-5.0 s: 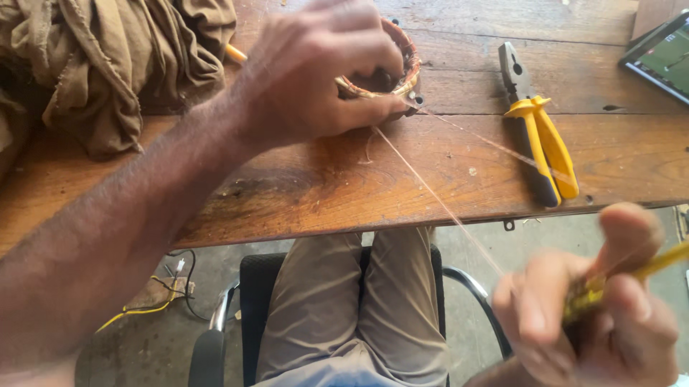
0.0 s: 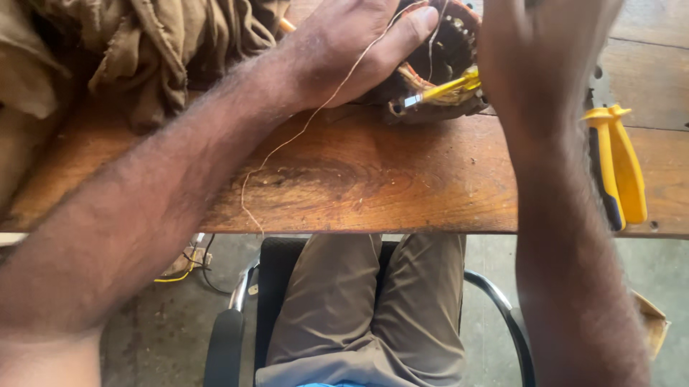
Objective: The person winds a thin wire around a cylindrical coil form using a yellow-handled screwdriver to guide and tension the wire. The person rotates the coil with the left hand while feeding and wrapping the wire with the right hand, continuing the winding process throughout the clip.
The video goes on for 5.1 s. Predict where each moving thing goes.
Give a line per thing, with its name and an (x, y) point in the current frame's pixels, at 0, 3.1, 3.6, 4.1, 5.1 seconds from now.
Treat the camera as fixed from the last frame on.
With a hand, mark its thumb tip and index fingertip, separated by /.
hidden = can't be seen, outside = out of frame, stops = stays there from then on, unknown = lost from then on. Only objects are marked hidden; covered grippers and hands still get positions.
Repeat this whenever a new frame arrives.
yellow-handled screwdriver: (452, 87) hidden hidden hidden (518, 128)
thin winding wire: (312, 118) (326, 122) (556, 152) (474, 211) (441, 115)
right hand: outside/(522, 19) (558, 142)/(517, 157) outside outside (496, 100)/(463, 126)

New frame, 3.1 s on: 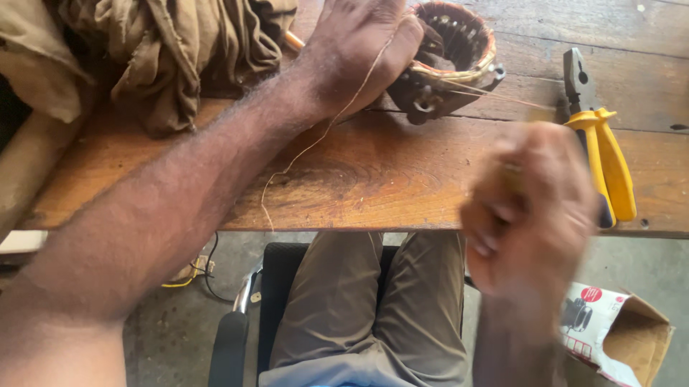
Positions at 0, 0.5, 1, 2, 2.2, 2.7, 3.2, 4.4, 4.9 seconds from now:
round motor stator with copper windings: hidden (446, 68) (441, 72) (428, 65) (427, 74) (441, 71) (449, 78) (446, 68) (456, 83)
yellow-handled screwdriver: hidden hidden hidden (509, 129) (470, 159) (553, 160) (553, 169) (547, 173) (562, 172)
thin winding wire: (328, 127) (547, 153) (471, 211) (438, 118) (432, 124) (450, 142) (451, 137) (453, 233) (466, 116)
right hand: (545, 140)/(508, 156) outside outside (487, 102)/(457, 128) (442, 127)/(427, 147) (540, 114)/(531, 119) (511, 126)/(503, 139) (505, 128)/(500, 141) (551, 147)/(521, 139)

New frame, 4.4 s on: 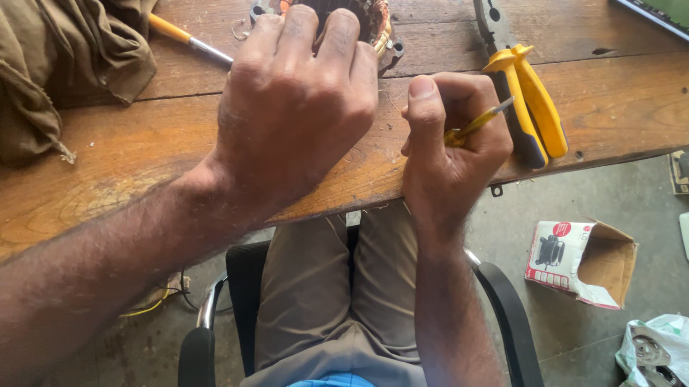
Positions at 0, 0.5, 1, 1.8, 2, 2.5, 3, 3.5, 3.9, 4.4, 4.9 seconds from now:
round motor stator with copper windings: (344, 30) (359, 45) (345, 41) (354, 36) (357, 38) (358, 41) (358, 39) (357, 38) (358, 38) (356, 40) (354, 42)
yellow-handled screwdriver: (474, 125) (487, 121) (498, 101) (431, 148) (387, 140) (386, 137) (383, 118) (413, 82) (425, 135) (381, 138) (389, 135)
thin winding wire: (385, 207) (369, 80) (377, 115) stops
left hand: (340, 72)/(325, 69) (322, 54)/(323, 45) (303, 21)/outside (332, 95)/(321, 59) (332, 96)/(322, 65) (328, 97)/(326, 69) (341, 98)/(335, 59) (330, 94)/(335, 55) (331, 91)/(336, 60) (324, 92)/(324, 65) (327, 105)/(325, 66)
right hand: (423, 86)/(423, 100) (470, 97)/(444, 94) (462, 86)/(459, 74) (414, 134)/(407, 102) (380, 134)/(379, 106) (373, 135)/(376, 101) (361, 107)/(364, 79) (412, 96)/(407, 74) (404, 95)/(407, 76) (364, 132)/(364, 96) (369, 120)/(367, 93)

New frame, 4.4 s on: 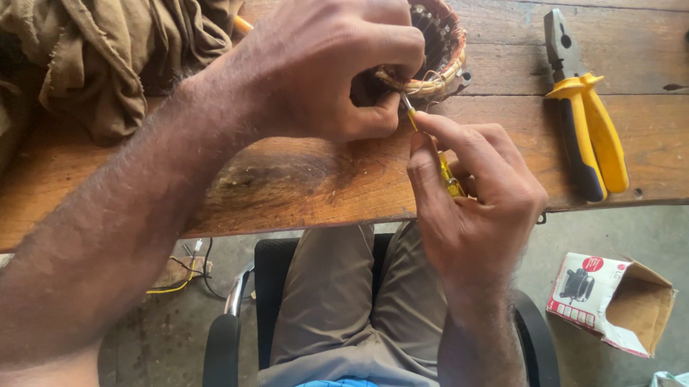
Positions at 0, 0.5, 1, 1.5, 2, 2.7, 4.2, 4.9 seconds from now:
yellow-handled screwdriver: (436, 153) (445, 151) (441, 138) (437, 148) (437, 152) (449, 145) (445, 139) (419, 104)
thin winding wire: (434, 80) (434, 80) (428, 90) (422, 101) (424, 102) (413, 123) (415, 122) (435, 79)
left hand: (382, 101)/(386, 75) (384, 114)/(388, 77) (389, 107)/(398, 71) stops
right hand: (418, 144)/(425, 110) (426, 133)/(430, 107) (418, 121)/(425, 97) (416, 131)/(423, 117) (418, 136)/(429, 119) (428, 132)/(434, 115) (428, 123)/(436, 104) (424, 114)/(421, 101)

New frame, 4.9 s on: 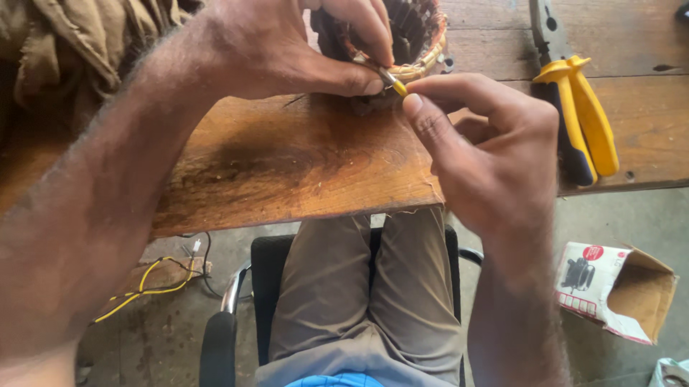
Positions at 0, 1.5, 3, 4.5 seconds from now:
yellow-handled screwdriver: (404, 92) (429, 115) (430, 62) (440, 80)
left hand: (379, 92)/(384, 58) (373, 92)/(385, 63) (375, 99)/(380, 55) (384, 73)/(389, 32)
right hand: (409, 102)/(406, 90) (404, 102)/(404, 95) outside/(506, 12) (415, 66)/(416, 60)

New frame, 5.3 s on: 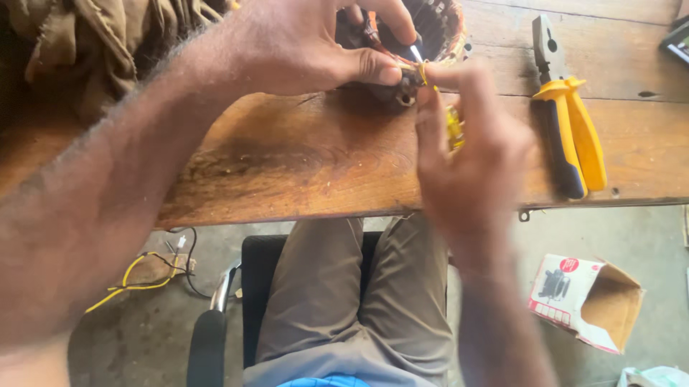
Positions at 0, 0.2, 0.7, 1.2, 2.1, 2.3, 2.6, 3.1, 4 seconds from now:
round motor stator with copper windings: (409, 45) (409, 45) (419, 55) (422, 56) (425, 55) (425, 58) stops
yellow-handled screwdriver: (439, 102) (427, 99) (441, 115) (532, 173) (494, 113) (486, 146) (473, 158) (489, 135) (444, 130)
thin winding wire: (426, 156) (426, 156) (426, 156) (426, 156) (429, 163) (429, 168) (433, 84) (434, 93) (454, 84)
left hand: (395, 76)/(401, 35) (397, 77)/(401, 43) (406, 93)/(417, 61) (410, 99)/(418, 70) (417, 75)/(418, 67) (413, 74)/(413, 69) (414, 74)/(421, 69) (419, 72)/(419, 68) (401, 82)/(434, 71)
right hand: (421, 79)/(433, 64) (418, 110)/(434, 86) (447, 130)/(445, 101) (514, 175)/(555, 150) (429, 89)/(458, 64) (430, 106)/(442, 104) (433, 126)/(438, 106) (438, 107)/(444, 99) (441, 119)/(444, 97)

